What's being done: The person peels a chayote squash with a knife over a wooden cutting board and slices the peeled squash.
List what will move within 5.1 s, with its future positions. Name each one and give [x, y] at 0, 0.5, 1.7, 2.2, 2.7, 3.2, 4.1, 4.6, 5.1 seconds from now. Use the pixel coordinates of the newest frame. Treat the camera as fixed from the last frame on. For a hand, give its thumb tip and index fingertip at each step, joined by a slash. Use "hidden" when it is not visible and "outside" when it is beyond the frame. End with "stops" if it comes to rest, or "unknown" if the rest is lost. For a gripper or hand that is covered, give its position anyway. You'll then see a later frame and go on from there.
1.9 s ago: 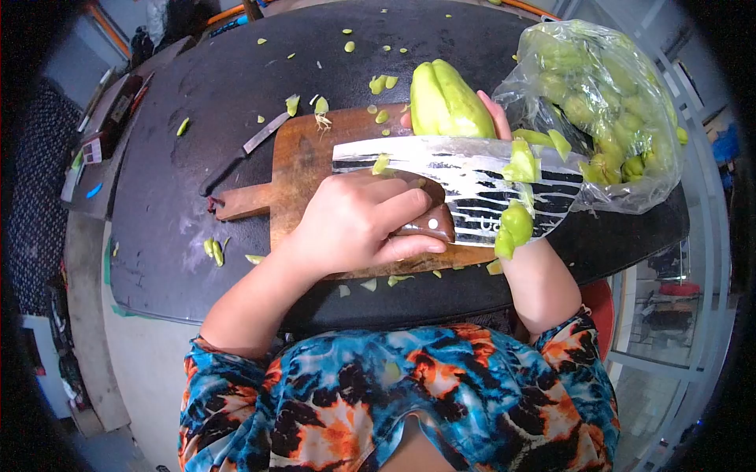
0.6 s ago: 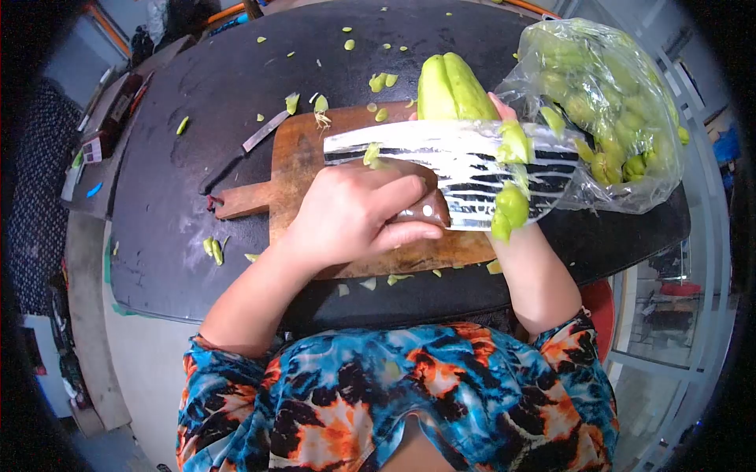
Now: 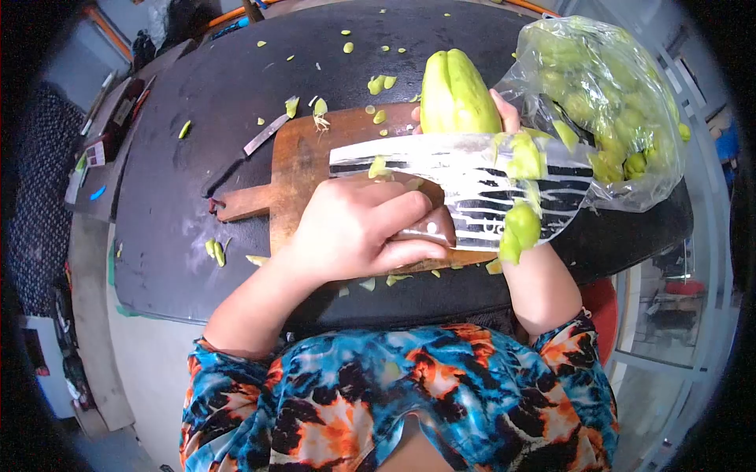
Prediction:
cleaver with striped blade and wooden handle: [467, 192] [449, 168] [426, 136] [400, 129] [351, 75] [379, 71] [451, 181] [456, 191] [461, 190]
large green chayote: [458, 101] [454, 97] [453, 84] [466, 94] [416, 139] [457, 101] [465, 114] stops
left hand: [438, 265]/[417, 215] [427, 232]/[399, 197] [406, 204]/[371, 183] [393, 179]/[371, 164] [341, 121]/[335, 126] [351, 129]/[359, 143] [424, 237]/[414, 198] [431, 246]/[423, 206] [439, 246]/[430, 203]
right hand: [495, 91]/[429, 97] [498, 97]/[453, 83] [501, 98]/[451, 78] [510, 93]/[461, 77] [443, 116]/[403, 94] [495, 81]/[443, 81] [505, 108]/[451, 102] [496, 108]/[440, 109] [497, 113]/[445, 109]

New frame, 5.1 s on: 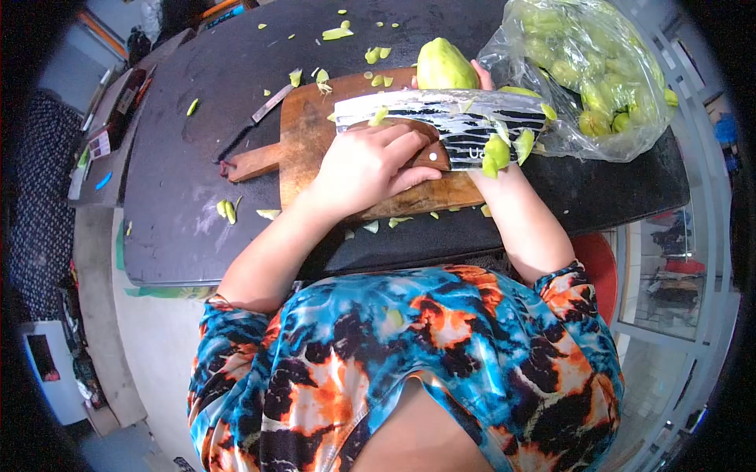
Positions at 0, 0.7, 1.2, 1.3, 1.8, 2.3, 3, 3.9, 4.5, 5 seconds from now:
cleaver with striped blade and wooden handle: [449, 129] [446, 119] [447, 121] [388, 62] [456, 122] [321, 48] [415, 101] [370, 62] [447, 132] [311, 43]
large green chayote: [448, 73] [464, 61] [463, 62] [471, 65] [461, 59] [466, 68] [456, 53] [456, 73] [446, 65] [459, 76]
left hand: [433, 178]/[422, 141] [430, 170]/[417, 134] [434, 170]/[422, 138] [377, 104]/[364, 97] [440, 179]/[421, 143] [321, 74]/[313, 83] [410, 140]/[386, 127] [375, 100]/[354, 96] [431, 193]/[403, 158] [310, 70]/[306, 72]
right hand: [479, 69]/[432, 66] [509, 53]/[449, 50] [502, 53]/[448, 49] [506, 51]/[453, 45] [499, 55]/[438, 52] [503, 48]/[439, 46] [499, 55]/[447, 47] [490, 57]/[438, 62] [487, 53]/[431, 54] [499, 52]/[436, 51]

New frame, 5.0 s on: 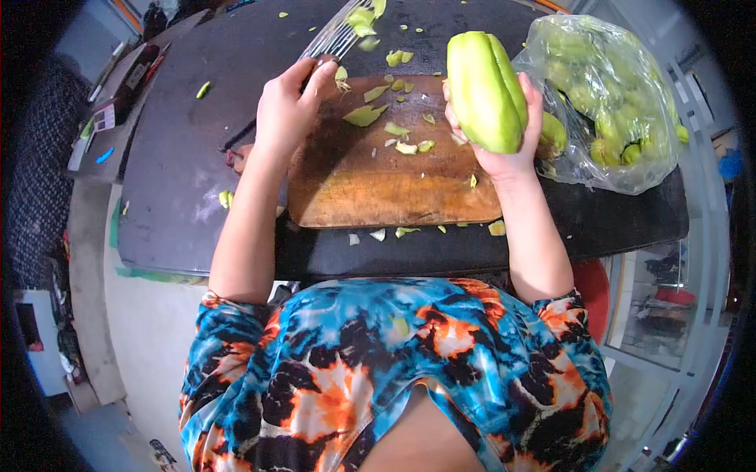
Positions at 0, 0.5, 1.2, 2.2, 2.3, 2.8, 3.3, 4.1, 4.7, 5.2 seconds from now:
cleaver with striped blade and wooden handle: [338, 39] [461, 136] [462, 129] [476, 151] [462, 137] [455, 122] [421, 80] [469, 154] [458, 133] [465, 133]
large green chayote: [486, 93] [484, 75] [485, 73] [488, 85] [493, 80] [500, 73] [496, 86] [483, 78] [470, 77] [476, 77]
left hand: [335, 67]/[328, 69] [443, 190]/[424, 152] [446, 185]/[430, 152] [453, 204]/[429, 171] [446, 189]/[419, 158] [434, 172]/[413, 149] [402, 124]/[383, 116] [444, 206]/[422, 171] [442, 180]/[427, 147] [450, 185]/[435, 151]
right hand: [529, 74]/[466, 65] [525, 78]/[481, 68] [528, 88]/[490, 64] [522, 76]/[472, 77] [535, 80]/[487, 74] [534, 77]/[488, 60] [534, 79]/[486, 63] [518, 74]/[466, 72] [500, 78]/[474, 72] [500, 76]/[473, 70]

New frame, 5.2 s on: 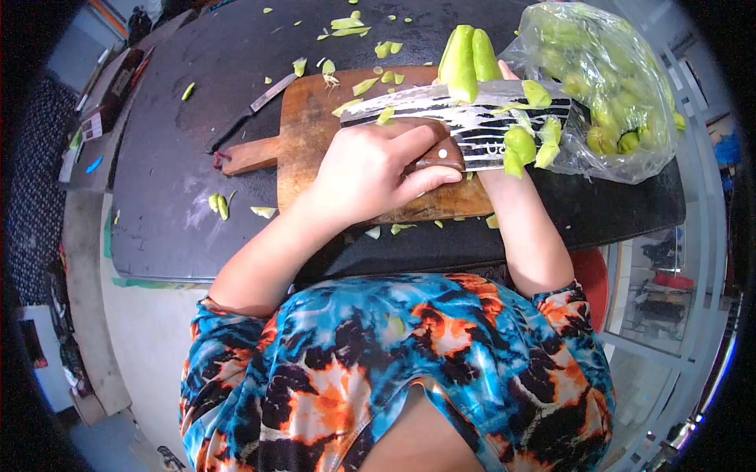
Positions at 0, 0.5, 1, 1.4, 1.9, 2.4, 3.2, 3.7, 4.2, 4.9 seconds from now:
cleaver with striped blade and wooden handle: [461, 126] [436, 115] [408, 95] [445, 126] [443, 123] [350, 46] [444, 114] [449, 111] [443, 108] [424, 98]
large green chayote: [470, 66] [454, 70] [493, 71] [493, 68] [456, 69] [492, 70] [472, 62] [454, 65] [440, 72] [447, 80]
left hand: [446, 181]/[429, 146] [420, 158]/[395, 135] [390, 139]/[360, 120] [421, 175]/[402, 142] [423, 170]/[410, 138] [341, 86]/[323, 92] [425, 173]/[392, 141] [434, 166]/[402, 140] [425, 158]/[398, 138] [417, 135]/[389, 125]
right hand: [495, 65]/[467, 60] [488, 68]/[463, 61] [528, 59]/[488, 50] [521, 68]/[487, 61] [483, 65]/[455, 57] [522, 56]/[475, 53] [502, 68]/[470, 57] [492, 76]/[458, 61] [470, 79]/[449, 69] [486, 77]/[443, 75]

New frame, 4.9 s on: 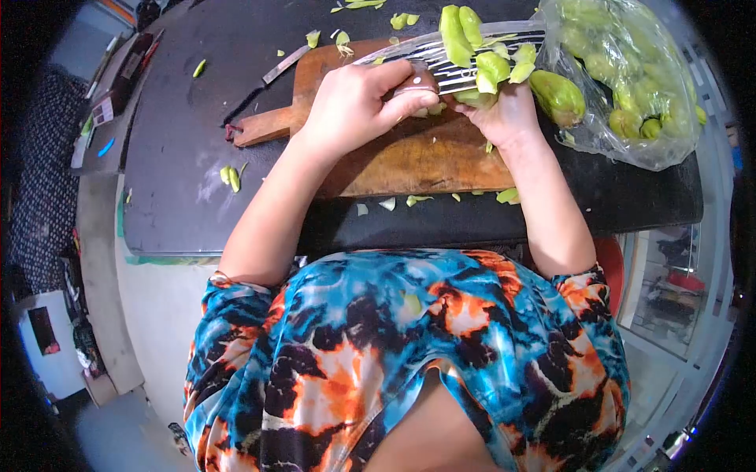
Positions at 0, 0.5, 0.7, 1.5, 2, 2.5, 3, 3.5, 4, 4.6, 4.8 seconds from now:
cleaver with striped blade and wooden handle: [442, 64] [447, 58] [459, 55] outside [468, 100] [483, 113] [479, 109] [479, 107] [482, 109] [427, 66] [438, 66]
large green chayote: [465, 50] [464, 51] [449, 56] [485, 49] [500, 39] [487, 46] [473, 42] [462, 50] [465, 49] [492, 36] [492, 37]
left hand: [435, 102]/[405, 92] [439, 99]/[409, 90] [441, 100]/[415, 90] [353, 39]/[360, 51] [436, 157]/[422, 116] [455, 171]/[446, 126] [451, 169]/[438, 120] [452, 166]/[441, 118] [450, 170]/[422, 122] [410, 118]/[382, 94] [419, 116]/[390, 97]
right hand: [506, 47]/[462, 44] [502, 48]/[462, 46] [483, 52]/[449, 54] [518, 33]/[472, 31] [534, 33]/[484, 30] [518, 33]/[470, 31] [507, 38]/[470, 38] [483, 63]/[481, 37] [493, 69]/[477, 49] [529, 48]/[478, 36] [523, 49]/[477, 37]

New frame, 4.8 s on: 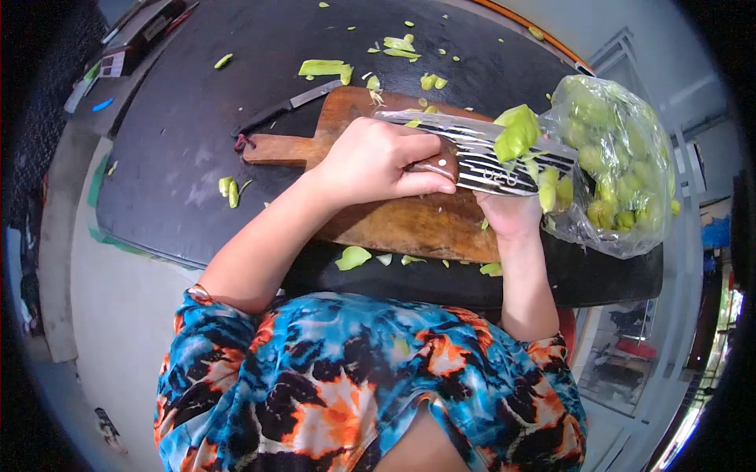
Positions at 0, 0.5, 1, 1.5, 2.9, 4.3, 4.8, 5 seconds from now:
cleaver with striped blade and wooden handle: [475, 153] [423, 74] [493, 189] [455, 80] [487, 178] [494, 200] [433, 73] [469, 108]
large green chayote: [517, 130] [499, 157] [513, 136] [470, 182] [511, 130] [510, 143] [471, 180] [496, 164]
left hand: [448, 195]/[423, 167] [406, 105]/[387, 109] [460, 239]/[449, 196] [425, 132]/[394, 121] [456, 223]/[438, 187] [469, 242]/[448, 208] [411, 111]/[390, 109] [439, 156]/[410, 144]
right hand: [539, 147]/[505, 127] [539, 145]/[490, 128] [548, 142]/[506, 122] [504, 154]/[442, 151] [540, 141]/[507, 126] [533, 150]/[500, 131] [509, 157]/[454, 142] [528, 145]/[491, 127]

